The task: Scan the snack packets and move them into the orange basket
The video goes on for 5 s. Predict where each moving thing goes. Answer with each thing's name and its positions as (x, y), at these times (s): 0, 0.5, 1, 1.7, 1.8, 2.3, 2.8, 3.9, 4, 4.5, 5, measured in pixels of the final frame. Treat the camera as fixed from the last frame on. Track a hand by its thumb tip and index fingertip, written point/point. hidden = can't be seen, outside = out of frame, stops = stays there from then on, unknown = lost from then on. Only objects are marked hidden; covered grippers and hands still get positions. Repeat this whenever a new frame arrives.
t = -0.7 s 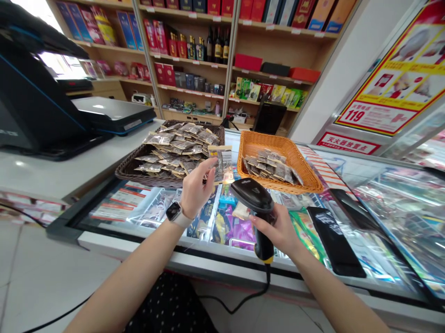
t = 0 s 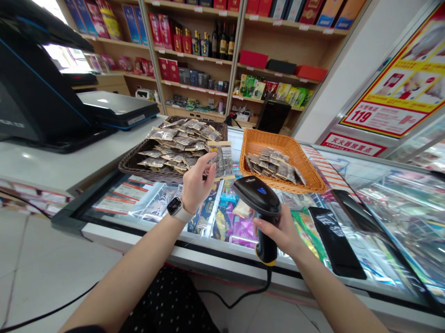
black barcode scanner: (264, 207) (267, 203) (270, 199) (261, 203) (261, 203) (262, 203) (261, 204) (259, 205) (262, 201) (269, 197) (263, 201)
small clear snack packet: (221, 160) (218, 155) (253, 150) hidden hidden hidden hidden hidden hidden hidden hidden
small clear snack packet: hidden hidden hidden (205, 166) (206, 166) (210, 152) (220, 151) (225, 148) (234, 141) (268, 150) hidden
left hand: (215, 166)/(215, 156) (212, 158)/(213, 150) (251, 145)/(252, 141) (209, 163)/(194, 165) (212, 162)/(197, 163) (204, 147)/(200, 160) (213, 159)/(212, 157) (217, 151)/(216, 150) (225, 144)/(227, 143) unknown
right hand: (250, 220)/(258, 221) (253, 210)/(258, 213) (258, 205)/(260, 210) (249, 212)/(254, 214) (250, 212)/(255, 213) (250, 213)/(256, 213) (250, 215)/(258, 217) (247, 214)/(255, 217) (249, 210)/(256, 213) (258, 203)/(257, 201) (251, 207)/(252, 206)

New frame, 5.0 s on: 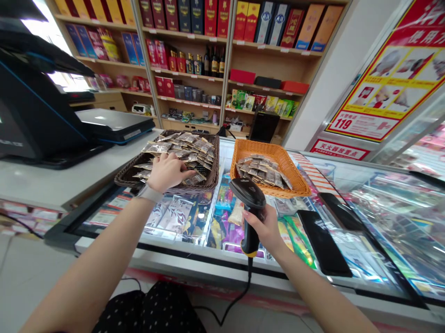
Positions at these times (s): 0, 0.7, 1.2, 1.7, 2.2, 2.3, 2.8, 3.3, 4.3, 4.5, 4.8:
black barcode scanner: (251, 206) (253, 207) (247, 212) (249, 210) (274, 186) (274, 187) (309, 187) (280, 184) (251, 202) (252, 204) (251, 205)
small clear snack packet: hidden (215, 160) (211, 164) (212, 163) (259, 155) (265, 157) (265, 165) hidden hidden hidden hidden
left hand: (195, 173)/(185, 173) (209, 160)/(205, 173) (207, 168)/(205, 166) (207, 167)/(206, 164) (257, 157)/(260, 155) (264, 160)/(267, 160) (260, 164)/(263, 161) (184, 160)/(185, 162) (178, 169)/(181, 171) (187, 174)/(182, 171) (169, 172)/(169, 174)
right hand: (240, 213)/(242, 212) (242, 214)/(245, 214) (237, 223)/(246, 227) (238, 219)/(245, 221) (267, 184)/(268, 188) (267, 184)/(267, 189) (302, 181)/(297, 182) (278, 181)/(273, 180) (246, 208)/(247, 208) (246, 210)/(247, 210) (245, 211)/(244, 211)

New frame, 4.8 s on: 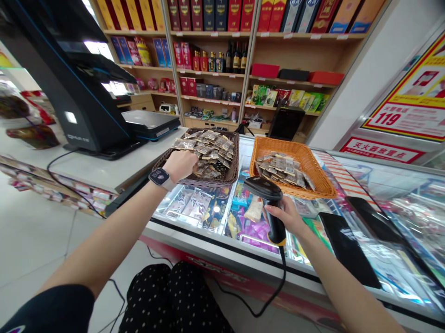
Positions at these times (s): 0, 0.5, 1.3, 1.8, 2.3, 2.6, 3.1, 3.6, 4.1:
black barcode scanner: (270, 201) (274, 201) (274, 201) (275, 203) (270, 205) (263, 211) (265, 206) (270, 200) (271, 198)
small clear snack packet: hidden hidden hidden (220, 150) (224, 165) (222, 170) (222, 168) (291, 148) hidden
left hand: (194, 166)/(193, 167) (206, 174)/(205, 178) (214, 169)/(206, 155) (224, 163)/(220, 146) (225, 162)/(226, 166) (220, 165)/(221, 169) (226, 167)/(223, 164) (294, 150)/(299, 147) unknown
right hand: (264, 206)/(261, 206) (267, 208)/(262, 202) (266, 207)/(262, 201) (267, 211)/(268, 211) (260, 216)/(263, 213) (252, 224)/(260, 223) (255, 215)/(261, 216) (264, 195)/(267, 204) (263, 196)/(262, 200)

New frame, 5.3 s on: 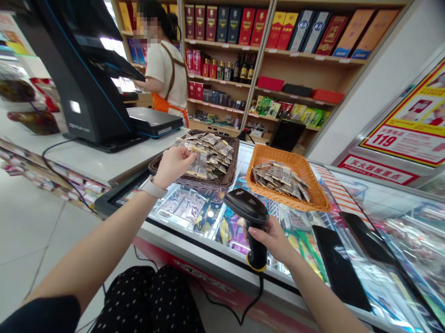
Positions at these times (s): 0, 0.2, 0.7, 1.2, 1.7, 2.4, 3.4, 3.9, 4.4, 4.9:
black barcode scanner: (252, 219) (254, 215) (251, 214) (251, 215) (303, 196) (301, 198) (253, 216) (266, 211) (254, 214) (254, 214)
small clear snack packet: (197, 165) (218, 167) (221, 173) (221, 172) (255, 162) (264, 168) hidden hidden hidden hidden
small clear snack packet: hidden hidden hidden hidden hidden hidden (204, 169) (220, 154) (227, 171) (227, 173)
left hand: (198, 155)/(190, 164) (213, 159)/(205, 169) (216, 173)/(211, 181) (215, 174)/(211, 181) (251, 154)/(245, 164) (256, 164)/(261, 160) (206, 162)/(198, 167) (214, 155)/(211, 159) (222, 177)/(217, 178) (222, 177)/(218, 177)
right hand: (245, 229)/(247, 232) (245, 225)/(249, 228) (243, 219)/(246, 226) (243, 221)/(250, 230) (300, 191)/(293, 194) (303, 192)/(296, 193) (247, 224)/(247, 232) (260, 216)/(254, 227) (246, 220)/(249, 227) (245, 221)/(249, 230)

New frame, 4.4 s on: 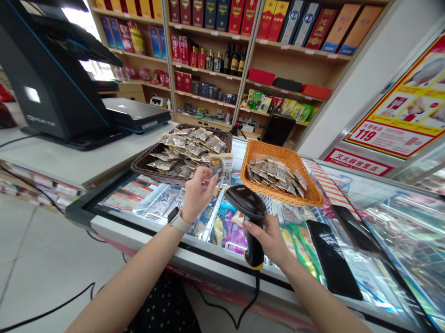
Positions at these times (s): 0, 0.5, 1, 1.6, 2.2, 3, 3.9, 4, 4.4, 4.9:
black barcode scanner: (251, 215) (251, 215) (250, 218) (251, 218) (310, 197) (291, 194) (251, 216) (251, 216) (259, 211) (247, 216)
small clear snack packet: (221, 169) (221, 171) (218, 169) (216, 169) (257, 163) hidden hidden hidden hidden hidden
small clear snack packet: hidden hidden hidden hidden hidden hidden (166, 153) (164, 155) (207, 157) (215, 171)
left hand: (216, 176)/(211, 177) (216, 177)/(211, 177) (215, 175)/(209, 178) (214, 175)/(206, 179) (253, 159)/(246, 163) (232, 157)/(234, 152) (166, 158)/(160, 151) (165, 154)/(160, 149) (201, 154)/(200, 143) (210, 176)/(213, 171)
right hand: (243, 222)/(246, 228) (242, 223)/(246, 232) (240, 228)/(245, 234) (241, 227)/(246, 235) (312, 190)/(301, 190) (292, 187)/(283, 191) (247, 223)/(242, 222) (248, 222)/(243, 222) (256, 217)/(251, 225) (239, 222)/(240, 226)

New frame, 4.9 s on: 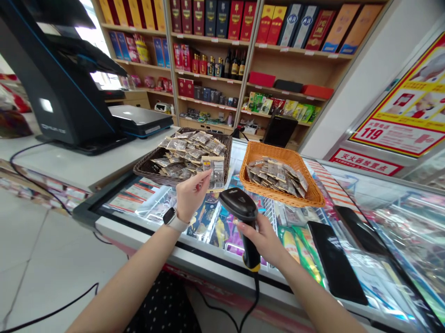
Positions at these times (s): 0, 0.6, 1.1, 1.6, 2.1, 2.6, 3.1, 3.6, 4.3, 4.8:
black barcode scanner: (245, 216) (244, 217) (244, 218) (289, 197) (287, 194) (265, 201) (246, 218) stops
small clear snack packet: (213, 173) (212, 173) (212, 173) (254, 155) (274, 164) hidden hidden hidden hidden hidden
small clear snack packet: hidden hidden hidden hidden hidden hidden hidden (181, 151) (207, 168) (208, 170)
left hand: (208, 177)/(212, 172) (207, 177)/(199, 183) (206, 177)/(199, 184) (245, 154)/(241, 142) (275, 164)/(273, 154) (171, 151)/(168, 152) (177, 164)/(164, 157) (192, 163)/(180, 147) (213, 168)/(207, 163) (213, 169)/(207, 164)
right hand: (236, 222)/(238, 226) (236, 223)/(238, 229) (235, 223)/(238, 227) (290, 190)/(281, 196) (290, 187)/(281, 193) (266, 194)/(261, 204) (241, 218)/(238, 220) (240, 220)/(237, 218) (238, 222)/(242, 230) (239, 222)/(240, 227)

